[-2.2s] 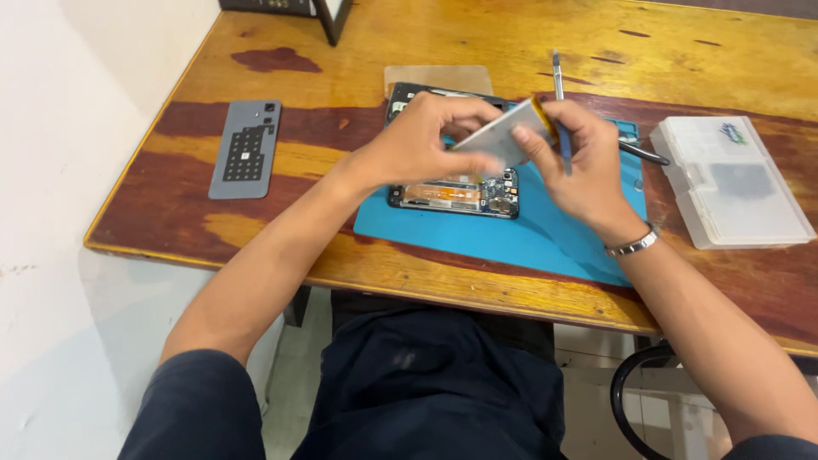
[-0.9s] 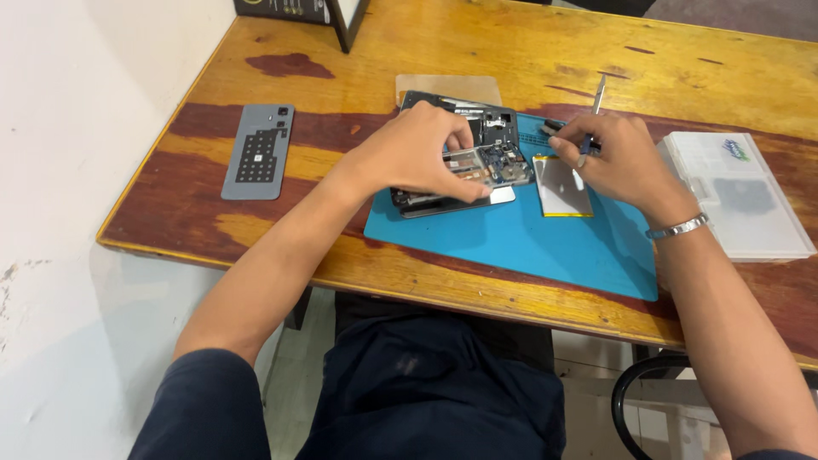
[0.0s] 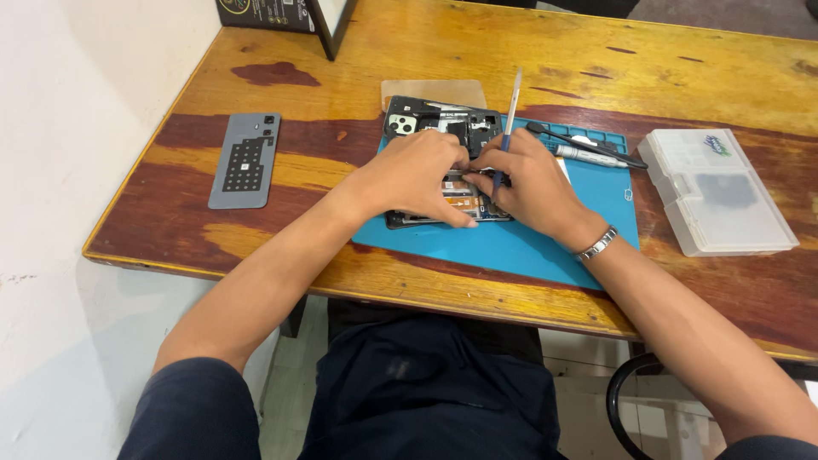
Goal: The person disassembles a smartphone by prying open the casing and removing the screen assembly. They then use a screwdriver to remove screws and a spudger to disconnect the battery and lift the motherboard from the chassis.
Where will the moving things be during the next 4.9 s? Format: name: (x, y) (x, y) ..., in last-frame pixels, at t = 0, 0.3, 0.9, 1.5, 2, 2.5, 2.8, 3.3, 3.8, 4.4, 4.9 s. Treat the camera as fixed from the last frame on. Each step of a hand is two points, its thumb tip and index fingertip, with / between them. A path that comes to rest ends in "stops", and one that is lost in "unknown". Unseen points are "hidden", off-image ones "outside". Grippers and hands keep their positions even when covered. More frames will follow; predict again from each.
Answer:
phone chassis with orange strip: (450, 202) (446, 205) (445, 204) (450, 195) (461, 176) (480, 149) (502, 161) (474, 161) (455, 148) (455, 158) (458, 152)
blue phone motherboard: hidden hidden hidden hidden hidden hidden hidden hidden (486, 158) (494, 158) (515, 137)
blue-handled metal pry tool: (507, 132) (498, 134) (487, 141) (494, 136) (508, 129) (550, 100) (635, 133) (628, 78) (536, 133) (526, 135) (548, 122)
left hand: (466, 229)/(454, 173) (437, 203)/(432, 170) (413, 171)/(413, 173) (420, 194)/(425, 176) (453, 178)/(445, 144) (483, 117)/(477, 94) (486, 124)/(521, 182) (478, 129)/(490, 136) (459, 112)/(491, 141) (455, 144)/(489, 153) (468, 121)/(494, 156)
right hand: (469, 183)/(471, 168) (470, 186)/(472, 177) (464, 186)/(469, 177) (484, 190)/(477, 176) (483, 164)/(485, 155) (517, 136)/(525, 131) (547, 147)/(551, 146) (583, 100)/(578, 94) (518, 148)/(499, 130) (477, 183)/(485, 138) (518, 143)/(517, 139)

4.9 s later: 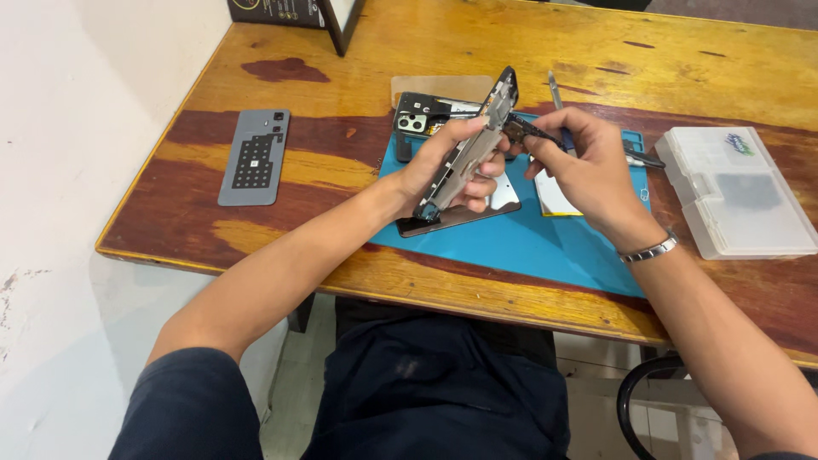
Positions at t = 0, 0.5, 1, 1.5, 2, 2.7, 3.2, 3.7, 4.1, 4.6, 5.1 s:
phone chassis with orange strip: (468, 148) (486, 188) (482, 207) (472, 167) (453, 145) (451, 150) (451, 151) (453, 154) (480, 183) (484, 174) (469, 156)
blue phone motherboard: (527, 133) (557, 142) (530, 168) (490, 117) (464, 97) (461, 102) (461, 103) (464, 104) (503, 136) (539, 115) (568, 108)
blue-handled metal pry tool: (561, 118) (584, 96) (562, 100) (576, 89) (565, 98) (563, 114) (560, 115) (561, 103) (550, 100) (620, 92) (670, 69)
left hand: (478, 117)/(504, 152) (497, 135)/(531, 173) (509, 145)/(528, 190) (490, 116)/(500, 131) (467, 96)/(474, 111) (469, 100)/(476, 116) (470, 99)/(475, 114) (470, 102)/(477, 119) (490, 114)/(516, 139) (479, 106)/(525, 137) (498, 135)/(486, 112)
right hand: (529, 139)/(528, 136) (545, 135)/(563, 142) (518, 170)/(551, 143) (604, 93)/(561, 92) (582, 107)/(565, 106) (581, 115)/(568, 126) (577, 118)/(562, 130) (578, 114)/(559, 116) (504, 179)/(536, 110) (528, 133)/(589, 121) (574, 106)/(623, 104)

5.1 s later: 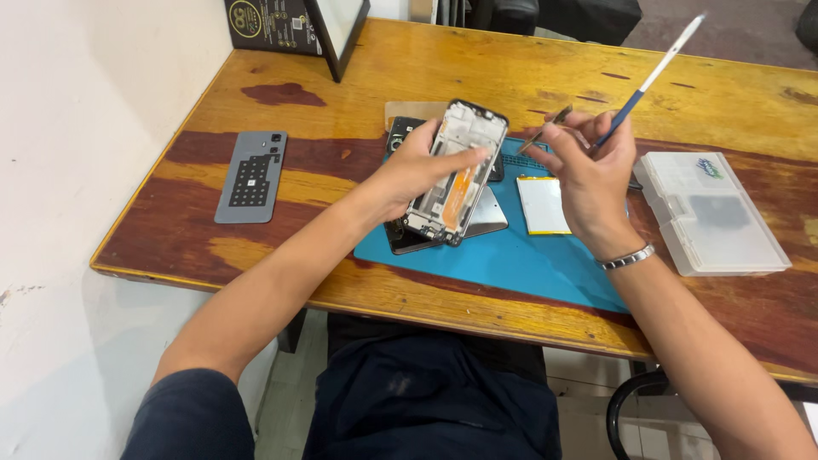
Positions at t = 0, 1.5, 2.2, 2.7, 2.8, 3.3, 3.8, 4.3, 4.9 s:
phone chassis with orange strip: (455, 172) (449, 210) (442, 227) stops
blue phone motherboard: (547, 129) (574, 122) (501, 186) (453, 101) (450, 98) (480, 128) (483, 138) (475, 143) (491, 151)
blue-handled metal pry tool: (636, 96) (676, 79) (559, 109) (564, 164) (545, 185) (510, 214) stops
black cleaning brush: (546, 154) (546, 154) (546, 154) (546, 154) (546, 154) (582, 156) (582, 194) (581, 238) (545, 165)
left hand: (482, 152)/(471, 131) (492, 212)/(493, 192) (487, 200)/(484, 161) (447, 108)/(450, 100) (444, 105)/(446, 96) (475, 144)/(476, 95) (479, 162)/(481, 110) (473, 163)/(473, 119) (482, 170)/(494, 123)
right hand: (553, 127)/(596, 126) (576, 111)/(620, 121) (508, 170)/(542, 153) (557, 154)/(562, 173) (533, 181)/(552, 191) (575, 161)/(577, 145) (588, 124)/(586, 127) (575, 269)/(570, 246) (527, 166)/(538, 184)

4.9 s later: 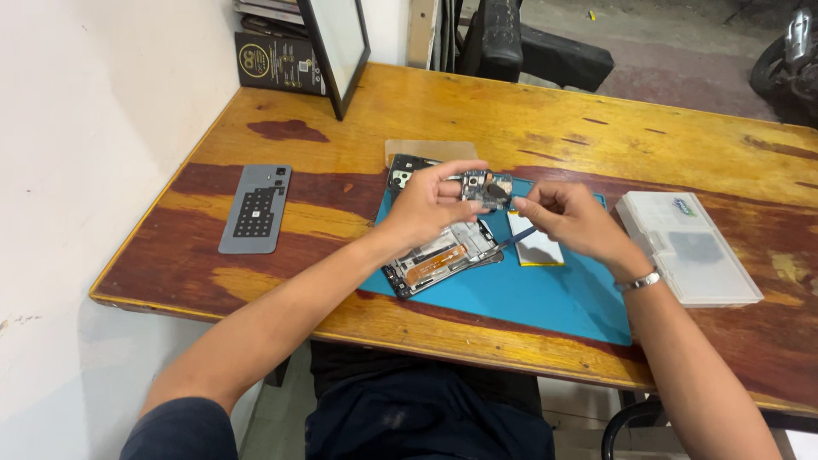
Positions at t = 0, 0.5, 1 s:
left hand: (478, 206)/(488, 163) (487, 219)/(492, 168) (493, 223)/(499, 164)
right hand: (518, 203)/(528, 220) (517, 203)/(529, 231) (515, 212)/(524, 241)

